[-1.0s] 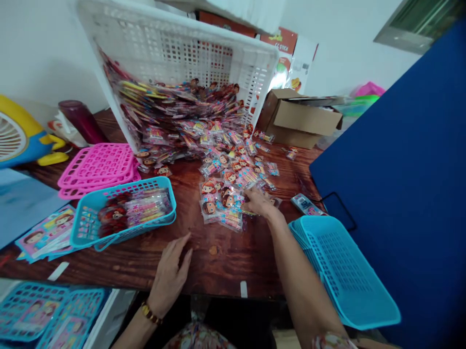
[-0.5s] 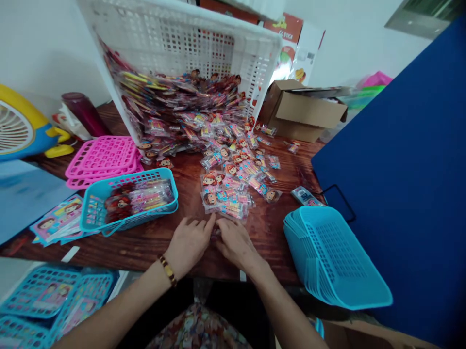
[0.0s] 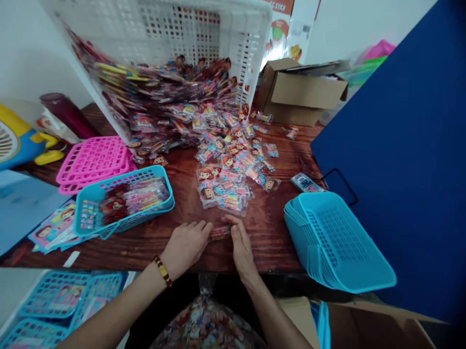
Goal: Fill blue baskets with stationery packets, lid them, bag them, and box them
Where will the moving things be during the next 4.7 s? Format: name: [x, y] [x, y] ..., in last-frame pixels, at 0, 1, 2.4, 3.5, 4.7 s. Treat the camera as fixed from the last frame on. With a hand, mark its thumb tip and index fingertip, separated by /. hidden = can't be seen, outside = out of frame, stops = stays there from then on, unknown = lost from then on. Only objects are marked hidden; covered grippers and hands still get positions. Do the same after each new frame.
left hand: [206, 237]/[208, 236] [199, 239]/[204, 240] [197, 240]/[203, 239] [206, 236]/[211, 232] [205, 240]/[211, 235]
right hand: [232, 227]/[225, 220] [239, 180]/[243, 181] [205, 196]/[205, 187] [235, 212]/[227, 211] [237, 192]/[237, 183]

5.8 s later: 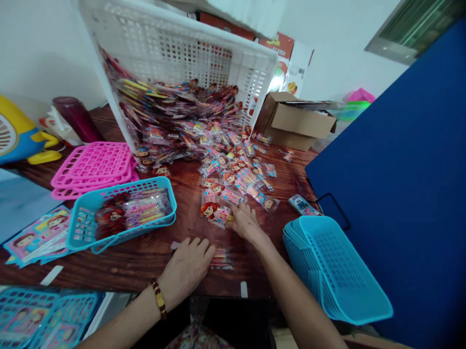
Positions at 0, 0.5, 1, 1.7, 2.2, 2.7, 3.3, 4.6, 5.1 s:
stack of stationery packets: [218, 259] [218, 259] [218, 259] [219, 248] [223, 252] [219, 245] [219, 246] hidden hidden
red-haired girl stationery packets: [218, 214] [226, 193] [222, 207] [213, 237] hidden hidden hidden hidden hidden
cartoon boy stationery packet: hidden hidden hidden hidden hidden hidden hidden [266, 159] [254, 200]
left hand: [205, 260]/[212, 253] [205, 259]/[212, 253] [204, 257]/[210, 251] [207, 259]/[211, 249] [209, 258]/[217, 233] [202, 253]/[212, 234] [200, 255]/[213, 234] unknown
right hand: [228, 227]/[230, 216] [231, 200]/[234, 193] unknown

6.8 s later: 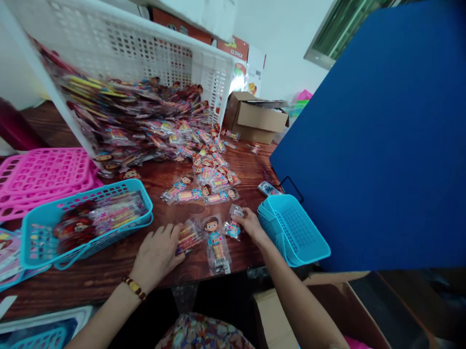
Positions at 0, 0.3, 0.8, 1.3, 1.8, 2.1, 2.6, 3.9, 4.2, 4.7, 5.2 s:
stack of stationery packets: [188, 237] [188, 233] [187, 235] [187, 234] [186, 235] [187, 235] [177, 230] [177, 230] [180, 233] [180, 233] [185, 235]
cartoon boy stationery packet: [216, 244] [216, 244] [216, 244] [216, 244] [216, 244] [216, 244] [211, 245] [218, 215] [201, 201] [186, 204] [177, 192]
cartoon boy stationery packet: [239, 205] [240, 203] [233, 230] [229, 192] [228, 239] [229, 237] [215, 250] hidden hidden hidden hidden
left hand: [179, 246]/[181, 227] [178, 246]/[180, 226] [180, 246]/[180, 227] [179, 247]/[180, 226] [179, 247]/[180, 226] [180, 247]/[180, 225] [172, 244]/[169, 227] [169, 244]/[170, 225] [170, 246]/[173, 224] [169, 247]/[174, 226] [167, 249]/[178, 226]

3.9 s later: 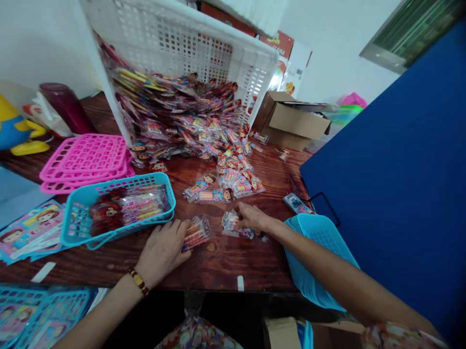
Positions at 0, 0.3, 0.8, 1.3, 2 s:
stack of stationery packets: [195, 233] [198, 236] [198, 237] [202, 239] [217, 250]
cartoon boy stationery packet: [239, 225] [224, 207] [208, 207] [200, 193] [200, 229]
left hand: [186, 246]/[190, 226] [187, 248]/[192, 226] [185, 250]/[193, 228] [184, 250]/[196, 229] [206, 263]/[213, 238]
right hand: [236, 228]/[237, 216] [220, 209]/[221, 203] [212, 210]/[210, 201] [200, 192]/[196, 186] [206, 223]/[198, 217]

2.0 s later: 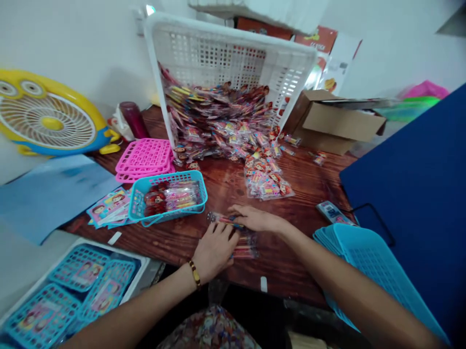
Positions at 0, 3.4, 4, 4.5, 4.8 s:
right hand: [232, 218]/[225, 212] [243, 166]/[242, 160] [225, 128]/[221, 127] [229, 182]/[229, 174] [237, 187]/[238, 186]

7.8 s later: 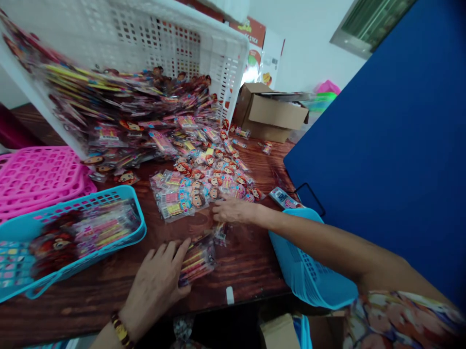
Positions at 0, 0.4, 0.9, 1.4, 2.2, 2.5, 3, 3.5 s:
stack of stationery packets: [197, 261] [196, 260] [195, 261] [196, 260] [196, 261] [196, 261] [198, 257] [210, 270]
clear packet of colored pens: [220, 231] [223, 232] [209, 192] hidden hidden hidden hidden hidden
cartoon stationery packet: hidden hidden hidden [246, 203] [240, 199] [244, 198] [234, 199] [195, 240]
left hand: [179, 276]/[188, 242] [179, 276]/[188, 242] [177, 274]/[187, 241] [178, 275]/[187, 242] [178, 275]/[187, 239] [179, 273]/[186, 235] [185, 279]/[190, 244] [203, 291]/[203, 249]
right hand: [219, 220]/[217, 222] [225, 223]/[215, 222] [217, 196]/[215, 195] [255, 207]/[249, 201] [245, 195]/[239, 193] [248, 200]/[241, 194] [237, 208]/[233, 199] [192, 242]/[190, 235]

